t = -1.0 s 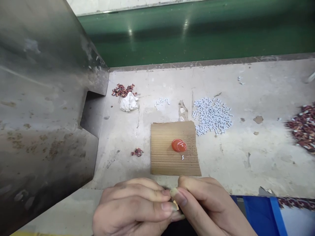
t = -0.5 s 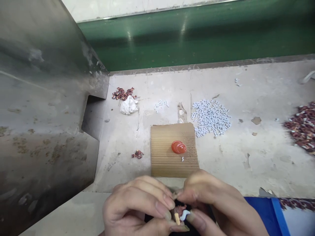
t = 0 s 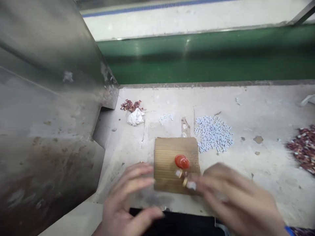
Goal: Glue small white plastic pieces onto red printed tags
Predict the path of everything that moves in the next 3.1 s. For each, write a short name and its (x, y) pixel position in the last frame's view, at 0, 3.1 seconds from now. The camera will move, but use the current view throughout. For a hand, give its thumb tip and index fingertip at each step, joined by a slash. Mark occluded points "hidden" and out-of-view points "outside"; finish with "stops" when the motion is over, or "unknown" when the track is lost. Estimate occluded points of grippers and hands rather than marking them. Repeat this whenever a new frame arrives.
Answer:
red printed tag: (185, 180) (261, 77)
left hand: (155, 201)/(150, 183) (166, 194)/(170, 180)
right hand: (200, 174)/(191, 172) (197, 180)/(195, 186)

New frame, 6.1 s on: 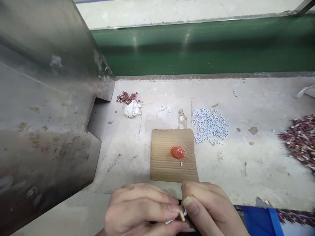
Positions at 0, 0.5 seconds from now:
red printed tag: (181, 214) (181, 206)
left hand: (188, 231)/(183, 221) (190, 222)/(183, 225)

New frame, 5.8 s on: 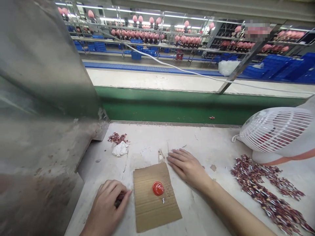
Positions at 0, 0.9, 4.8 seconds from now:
left hand: (128, 191)/(125, 202) (106, 223)/(111, 216) outside
right hand: (171, 165)/(167, 160) (196, 170)/(192, 162) unknown

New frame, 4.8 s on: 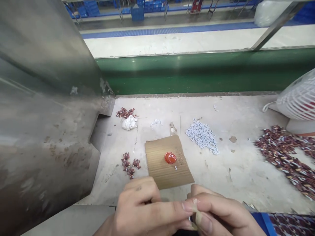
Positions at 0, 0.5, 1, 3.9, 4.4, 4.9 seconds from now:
red printed tag: hidden (153, 210) (152, 195) (173, 221) (171, 219) (170, 213)
small white plastic piece: hidden hidden hidden (158, 226) (160, 224) (161, 218)
left hand: (185, 212)/(189, 210) (182, 211)/(189, 206) (163, 206)/(165, 178) (177, 231)/(168, 220) (175, 233)/(167, 224) (175, 221)/(166, 220)

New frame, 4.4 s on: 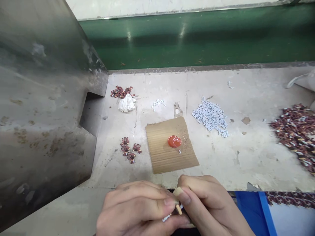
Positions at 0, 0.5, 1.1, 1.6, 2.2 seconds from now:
red printed tag: (178, 208) (177, 202) (187, 204) (170, 192) (198, 58)
small white plastic piece: (167, 218) (167, 209) (164, 199) (161, 191) hidden
small white plastic piece: (182, 206) (188, 207) (196, 209) (179, 191) hidden
left hand: (185, 227)/(176, 220) (184, 211)/(174, 213) (193, 214)/(189, 215) (181, 223)/(164, 184) (118, 159)/(130, 150)
right hand: (176, 188)/(201, 218) (168, 182)/(197, 212) (214, 179)/(200, 202) (183, 171)/(182, 184) (214, 74)/(210, 79)

